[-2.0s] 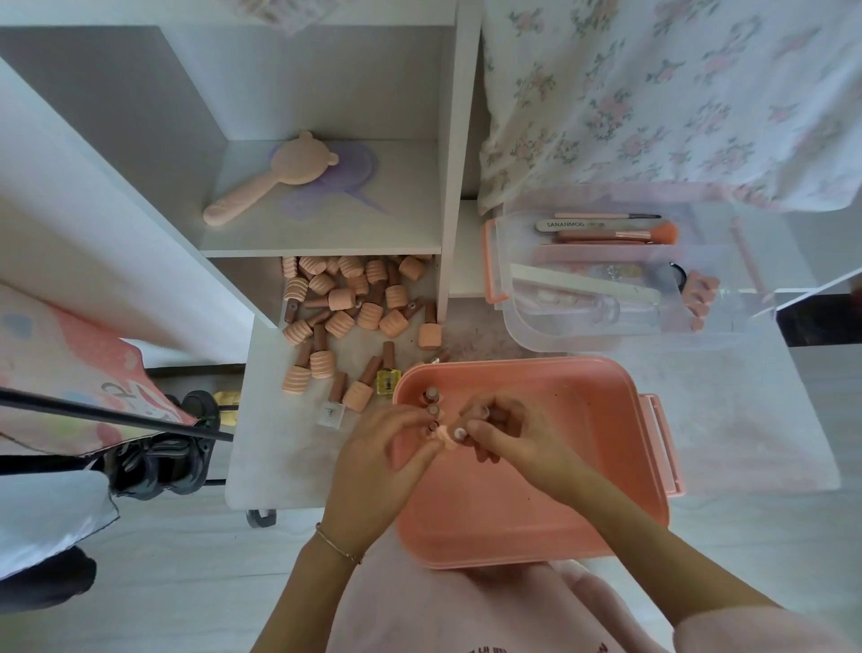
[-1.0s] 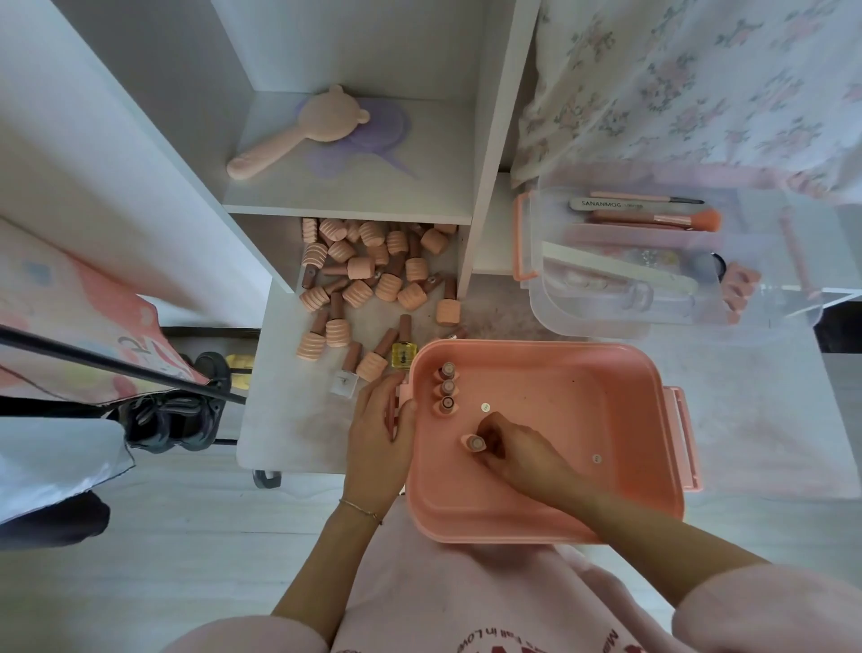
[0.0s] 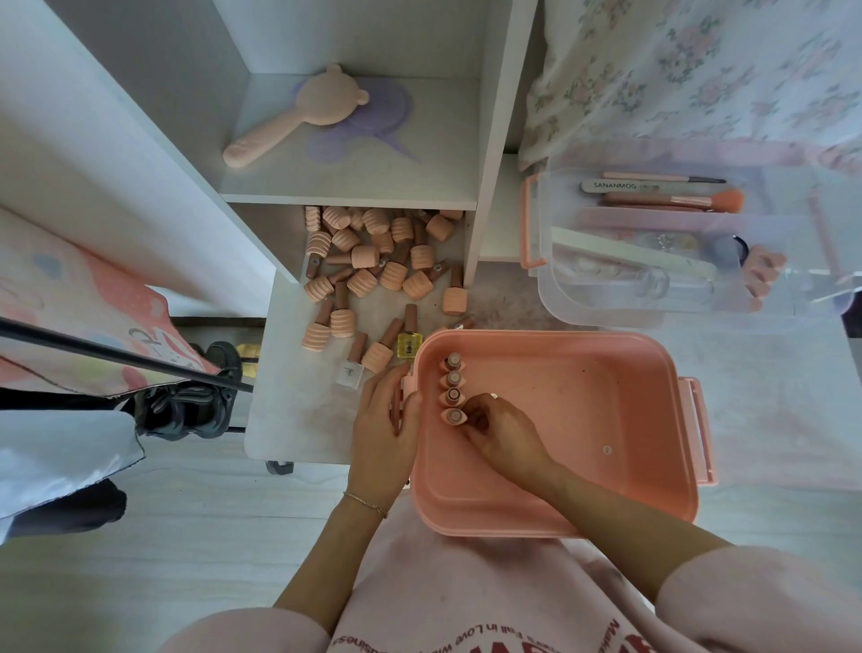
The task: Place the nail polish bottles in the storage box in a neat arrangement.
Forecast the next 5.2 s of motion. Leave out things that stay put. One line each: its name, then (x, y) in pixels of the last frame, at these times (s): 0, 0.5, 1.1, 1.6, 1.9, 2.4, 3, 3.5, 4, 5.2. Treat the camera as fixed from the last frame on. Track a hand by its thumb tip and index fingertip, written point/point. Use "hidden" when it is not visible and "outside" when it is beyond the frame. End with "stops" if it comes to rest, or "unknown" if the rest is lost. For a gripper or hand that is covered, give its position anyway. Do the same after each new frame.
ribbed peach polish bottle with white cap label: (342, 316) (342, 316) (342, 316) (342, 316) (342, 316) (334, 313) (402, 319) (508, 448) (488, 446) (453, 433)
ribbed peach polish bottle with gray cap tip: (318, 331) (318, 331) (318, 331) (318, 331) (319, 328) (286, 347) (312, 355) (381, 423) (384, 430) (385, 429)
left hand: (413, 390)/(412, 359) (412, 391)/(412, 360) (415, 390)/(414, 362) (319, 338)/(323, 324) (323, 332)/(308, 321) (295, 344)/(280, 345) (332, 359)/(312, 332) (397, 422)/(381, 398) (405, 429)/(386, 406) (403, 427)/(385, 407)
right hand: (459, 422)/(462, 413) (459, 422)/(462, 413) (481, 428)/(483, 409) (392, 313)/(383, 305) (350, 302)/(357, 300) (336, 319)/(351, 312) (394, 327)/(390, 308) (500, 459)/(495, 444) (488, 450)/(484, 433) (457, 438)/(471, 433)

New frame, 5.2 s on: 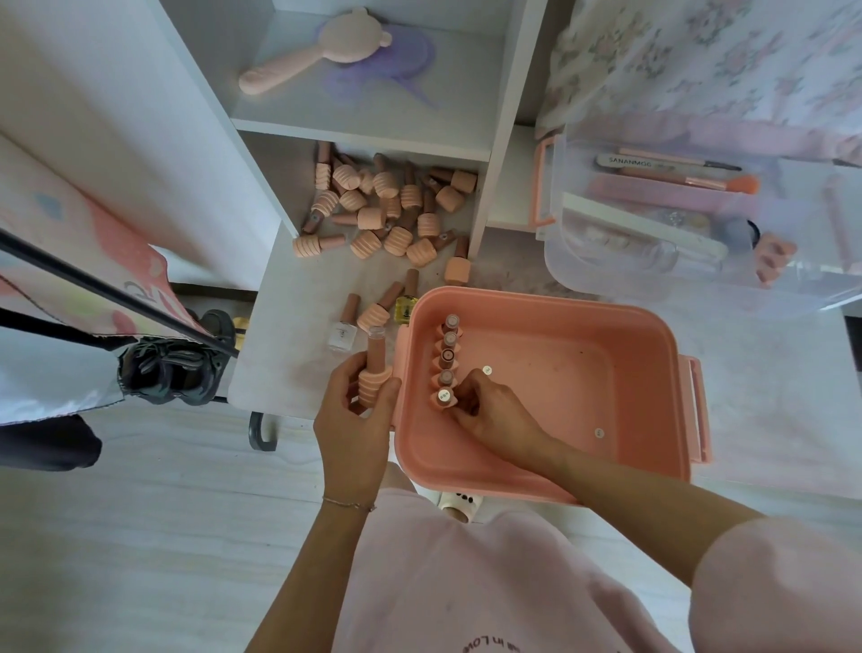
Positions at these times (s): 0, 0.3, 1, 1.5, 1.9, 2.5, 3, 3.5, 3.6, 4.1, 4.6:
ribbed peach polish bottle with gray cap tip: (374, 376) (374, 374) (372, 374) (426, 375) (474, 409) (477, 430) (468, 427) (448, 426) (447, 422) stops
left hand: (393, 378)/(376, 350) (393, 378)/(377, 349) (394, 378)/(370, 353) (429, 384)/(422, 367) (398, 372)/(396, 350) (402, 377)/(401, 357) stops
right hand: (447, 405)/(462, 400) (446, 405)/(461, 400) (473, 388)/(484, 395) (426, 409)/(433, 398) (485, 431)/(487, 419) (485, 432)/(482, 420) (470, 430)/(471, 413) (455, 425)/(458, 416) stops

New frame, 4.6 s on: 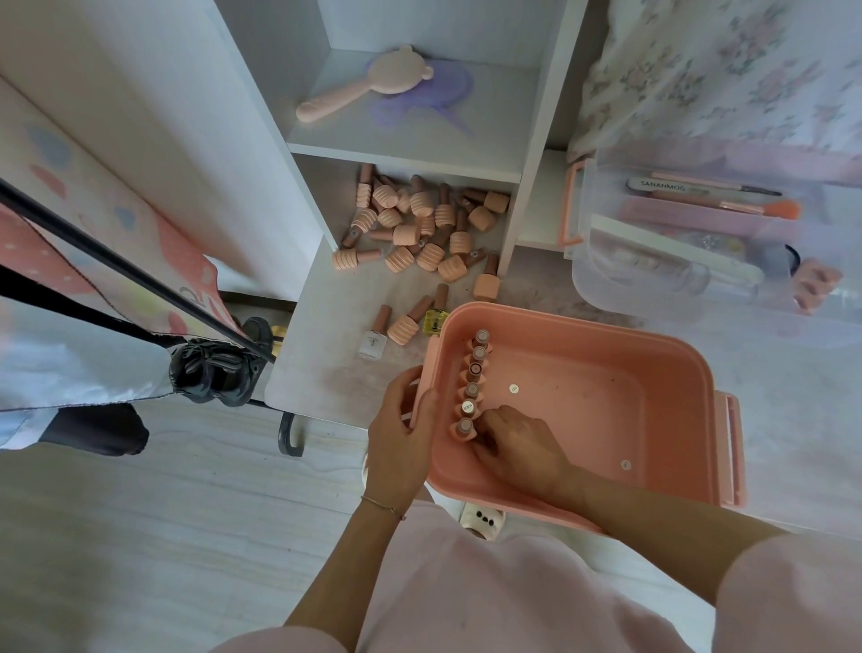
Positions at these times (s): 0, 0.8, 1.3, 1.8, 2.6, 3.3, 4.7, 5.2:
peach nail polish bottle with brown cap: (455, 267) (455, 267) (455, 267) (455, 267) (455, 267) (455, 267) (503, 310) (538, 350)
clear square nail polish bottle: (373, 339) (373, 339) (373, 339) (373, 339) (373, 339) (383, 331) (383, 285) (434, 305)
left hand: (432, 387)/(430, 365) (431, 386)/(431, 365) (431, 387)/(429, 366) (432, 385)/(429, 365) (420, 386)/(407, 363) (387, 321)/(381, 324) (394, 282)/(385, 252) (452, 301)/(440, 274)
right hand: (474, 434)/(482, 427) (458, 432)/(486, 443) (464, 446)/(496, 453) (459, 432)/(484, 438) (522, 427)/(516, 377) (456, 246)/(449, 246) (484, 310)/(498, 302) (520, 356)/(530, 353)

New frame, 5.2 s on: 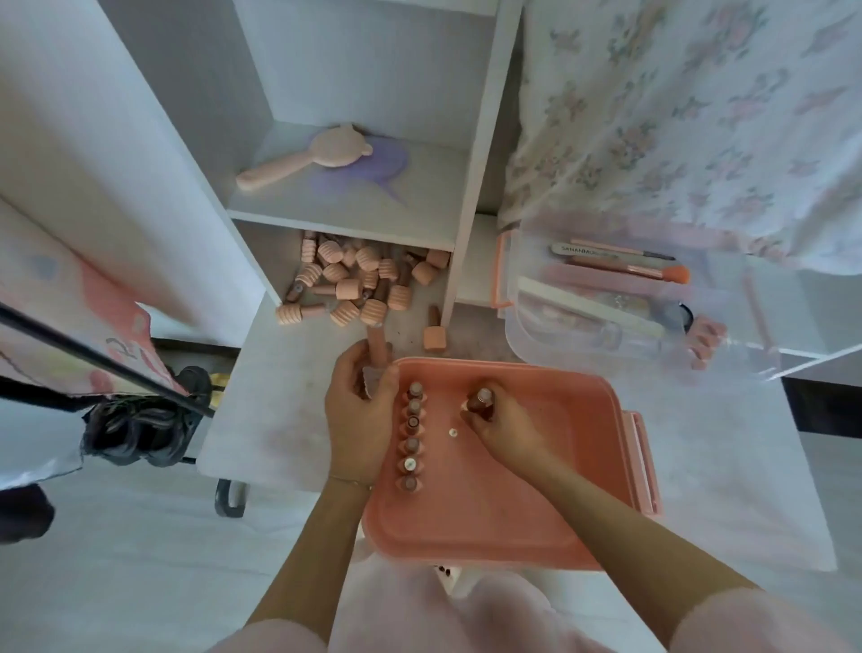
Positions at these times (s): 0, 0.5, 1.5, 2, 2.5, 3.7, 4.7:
peach nail polish bottle with brown cap: (480, 401) (462, 407) (443, 397) (444, 395) (443, 397) hidden (440, 395)
clear square nail polish bottle: (376, 366) (371, 375) (371, 373) (369, 374) (371, 375) (427, 397) (466, 426)
left hand: (394, 362)/(381, 338) (385, 368)/(372, 347) (388, 366)/(377, 346) (387, 367)/(372, 347) (388, 368)/(376, 347) (441, 403)/(436, 373) (378, 390)/(394, 354)
right hand: (463, 408)/(472, 405) (458, 418)/(457, 408) (447, 406)/(444, 396) (449, 406)/(441, 395) (448, 406)/(441, 397) (478, 388)/(473, 382) (463, 431)/(463, 416)

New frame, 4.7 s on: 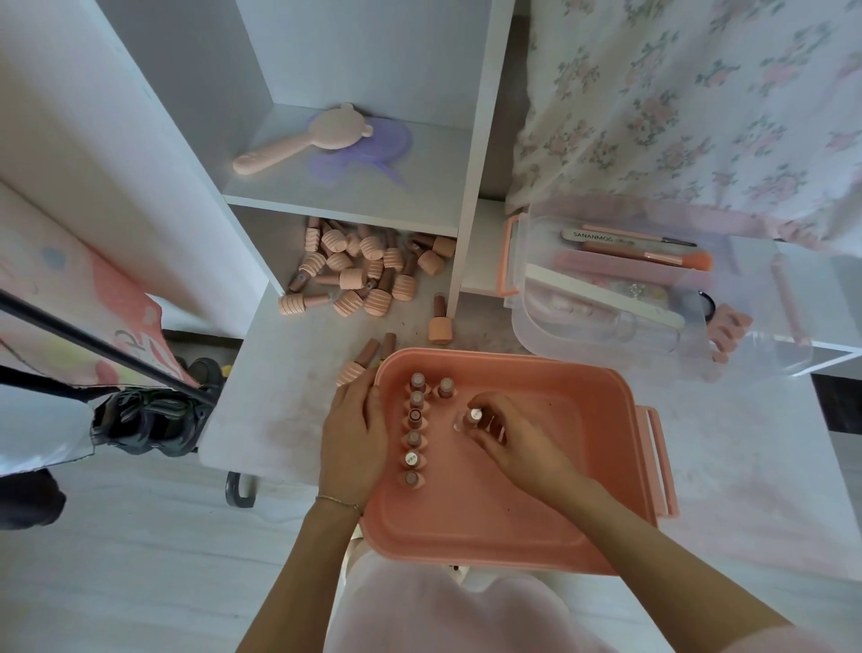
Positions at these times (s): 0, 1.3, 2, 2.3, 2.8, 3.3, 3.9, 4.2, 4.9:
clear square nail polish bottle: (470, 420) (448, 406) stops
yellow nail polish bottle: (385, 350) (385, 350) (385, 350) (385, 350) (385, 350) (381, 370) (339, 311) (382, 332) (485, 455)
ribbed peach polish bottle with white cap label: (354, 368) (354, 368) (354, 368) (354, 368) (351, 366) (353, 370) (312, 358) (302, 359) (357, 397)
left hand: (378, 382)/(394, 344) (377, 383)/(389, 346) (376, 384)/(389, 344) (376, 384)/(392, 353) (343, 366)/(346, 358) (355, 380)/(349, 365) (327, 365)/(301, 341) (322, 366)/(317, 349) (379, 395)/(366, 372)
right hand: (467, 425)/(468, 410) (456, 420)/(453, 409) (451, 421)/(454, 408) (470, 417)/(469, 403) (413, 308)/(405, 296) (376, 352)/(383, 331) (351, 297)/(355, 301) (411, 314)/(404, 323) (473, 451)/(472, 433)

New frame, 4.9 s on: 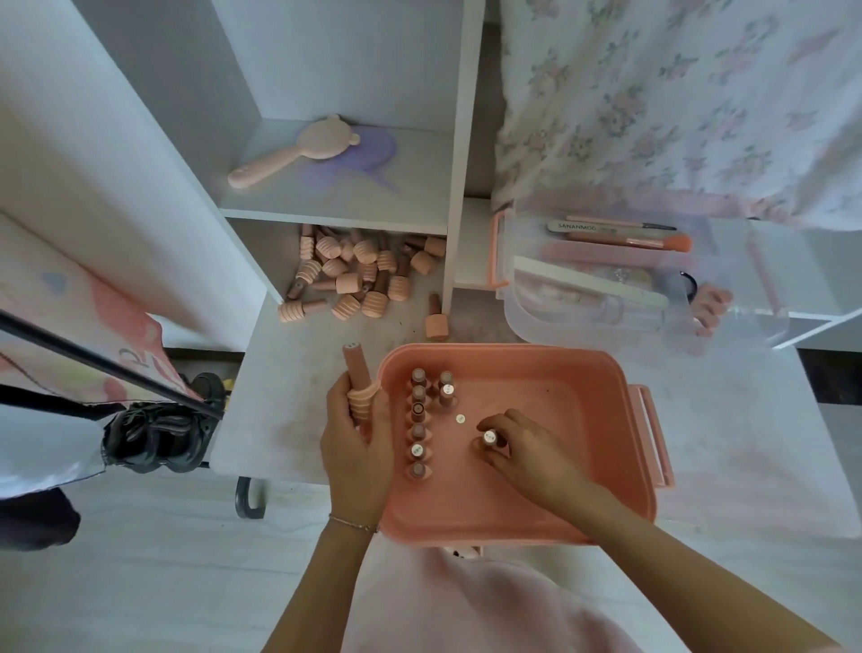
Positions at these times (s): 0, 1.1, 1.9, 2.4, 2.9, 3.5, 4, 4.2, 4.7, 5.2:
yellow nail polish bottle: (488, 442) (450, 415) stops
ribbed peach polish bottle with white cap label: (361, 392) (371, 395) (373, 394) (390, 398) (440, 431) (472, 439) (460, 439) (455, 437) stops
left hand: (382, 389)/(368, 368) (390, 394)/(386, 377) (390, 395)/(381, 375) (409, 407)/(400, 384) (453, 446)/(437, 401) (374, 414)/(363, 381) stops
right hand: (476, 440)/(474, 423) (459, 427)/(458, 417) (456, 426)/(455, 417) (471, 416)/(471, 419) (454, 426)/(456, 423) (468, 446)/(475, 436) (462, 444)/(461, 433) (460, 442)/(458, 435) (457, 441)/(454, 432) (453, 442)/(456, 433)

